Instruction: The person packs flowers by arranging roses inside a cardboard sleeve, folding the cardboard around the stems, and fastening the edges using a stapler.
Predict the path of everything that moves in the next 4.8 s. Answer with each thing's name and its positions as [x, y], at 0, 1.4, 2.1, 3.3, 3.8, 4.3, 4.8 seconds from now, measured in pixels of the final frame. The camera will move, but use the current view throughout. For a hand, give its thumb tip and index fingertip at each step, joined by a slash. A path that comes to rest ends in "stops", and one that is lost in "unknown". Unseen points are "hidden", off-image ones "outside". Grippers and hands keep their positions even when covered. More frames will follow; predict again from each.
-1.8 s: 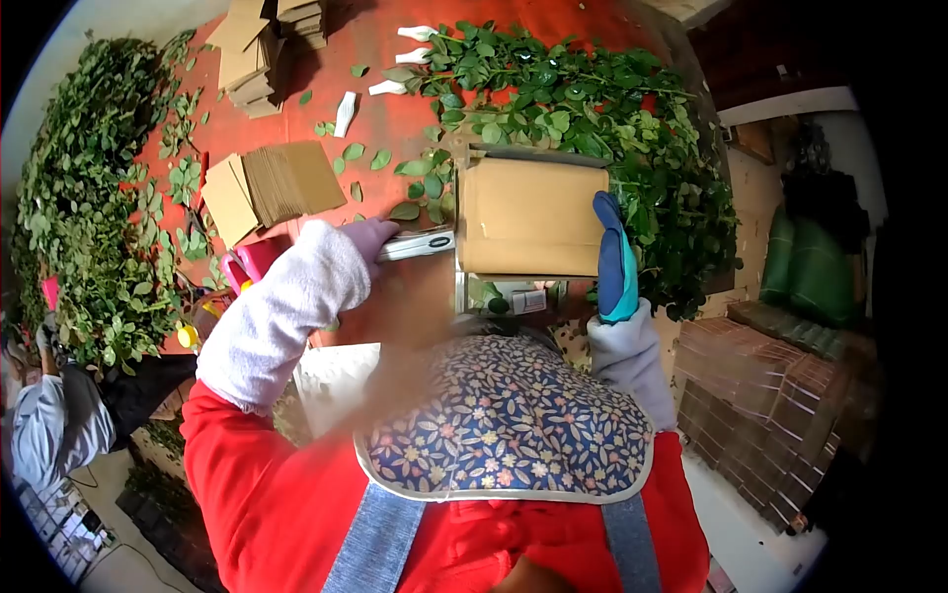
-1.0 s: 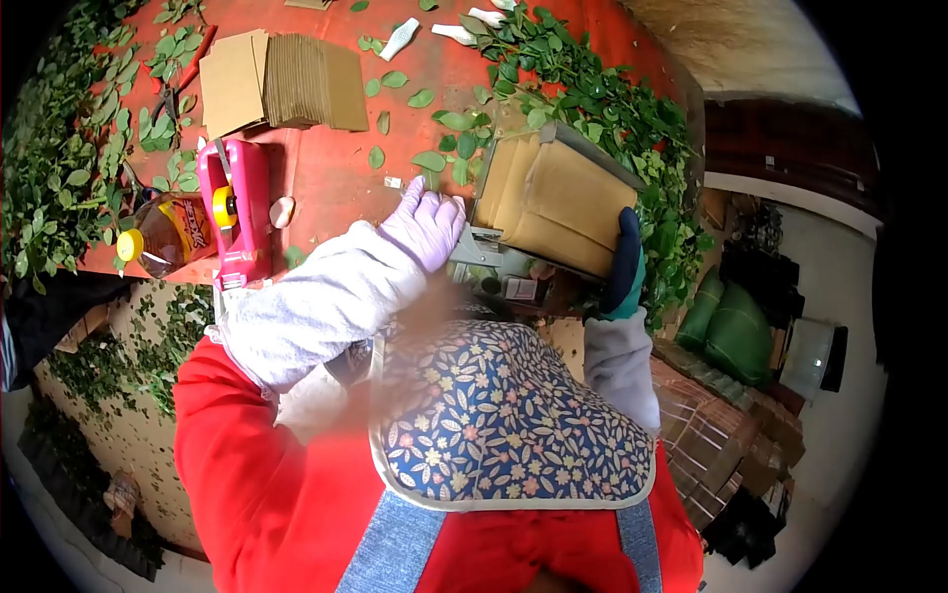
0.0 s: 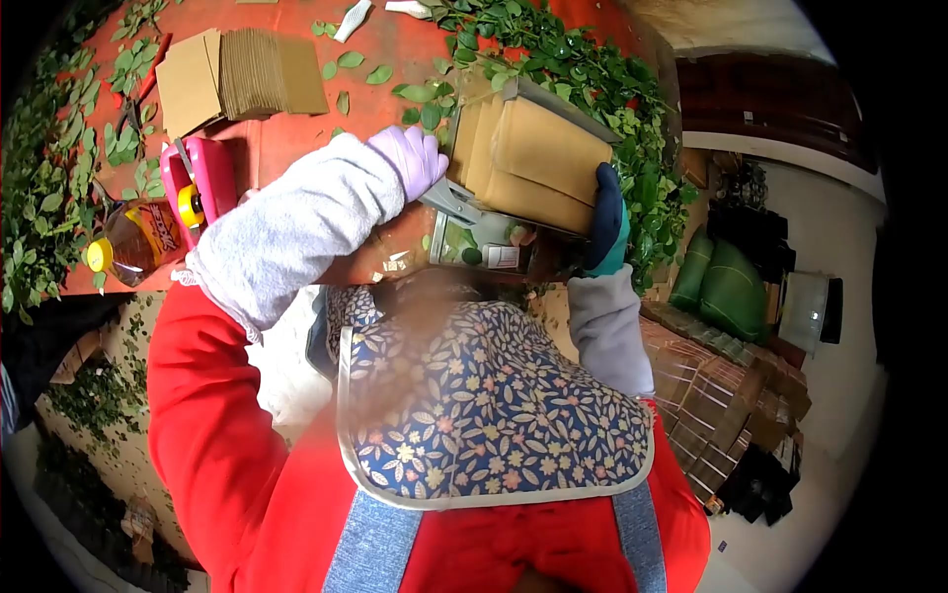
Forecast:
silver plier stapler: [446, 199] [417, 170] [672, 201] [683, 281] [656, 269] [639, 257] [664, 262]
left hand: [426, 171]/[421, 165] [397, 159]/[407, 125] [601, 210]/[576, 138] [551, 222]/[573, 179] [559, 205]/[586, 179] [552, 208]/[586, 182] [573, 202]/[601, 176]
right hand: [608, 169]/[583, 159] [602, 275]/[597, 256] [616, 339]/[705, 264] [649, 298]/[620, 264] [628, 291]/[622, 281] [620, 283]/[615, 275] [636, 287]/[625, 283]

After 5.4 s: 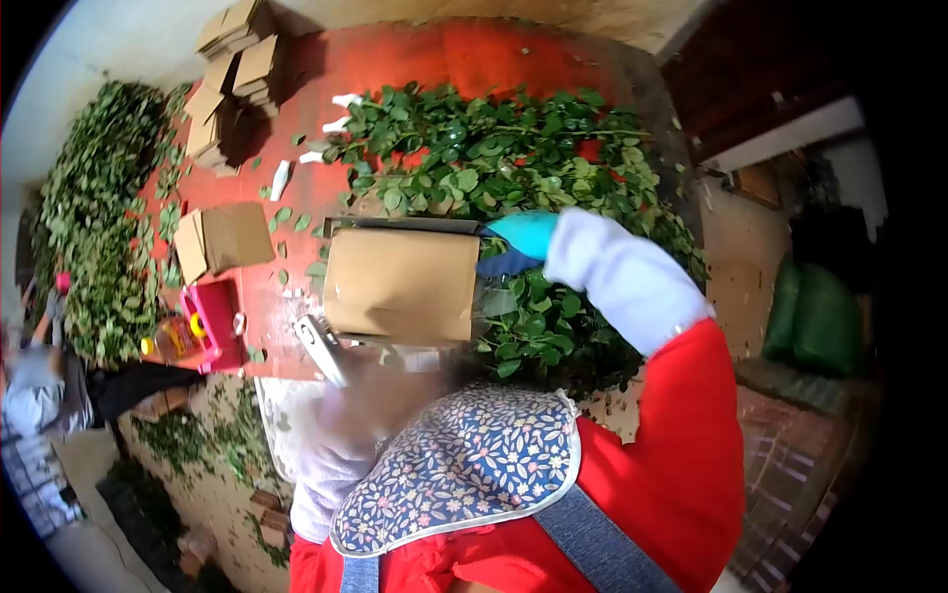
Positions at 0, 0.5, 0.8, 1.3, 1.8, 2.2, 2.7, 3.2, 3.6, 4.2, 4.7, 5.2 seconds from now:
silver plier stapler: [320, 351] [283, 386] [294, 369] [271, 395] [284, 351] [298, 351] [300, 313] [316, 303] stops
strip of clear tape: hidden hidden hidden hidden hidden hidden hidden hidden hidden [253, 407] [444, 265] [499, 289]
left hand: [340, 398]/[373, 352] [313, 393]/[319, 374] [291, 359]/[308, 354] [292, 331]/[304, 324] [300, 316]/[307, 307] [299, 336]/[303, 326] [287, 343]/[274, 341] [183, 355]/[185, 360] [186, 442]/[192, 436] [277, 476]/[281, 474] [389, 405]/[397, 402] [513, 364]/[514, 367]
right hand: [484, 259]/[495, 239] [535, 293]/[526, 274] [500, 262]/[502, 257] [512, 274]/[502, 259] [482, 261]/[465, 257] [522, 295]/[489, 288] [468, 370]/[436, 327] [344, 465]/[319, 443] [248, 474]/[231, 456] [241, 368]/[242, 378] [453, 197]/[437, 207] [496, 241]/[486, 238]

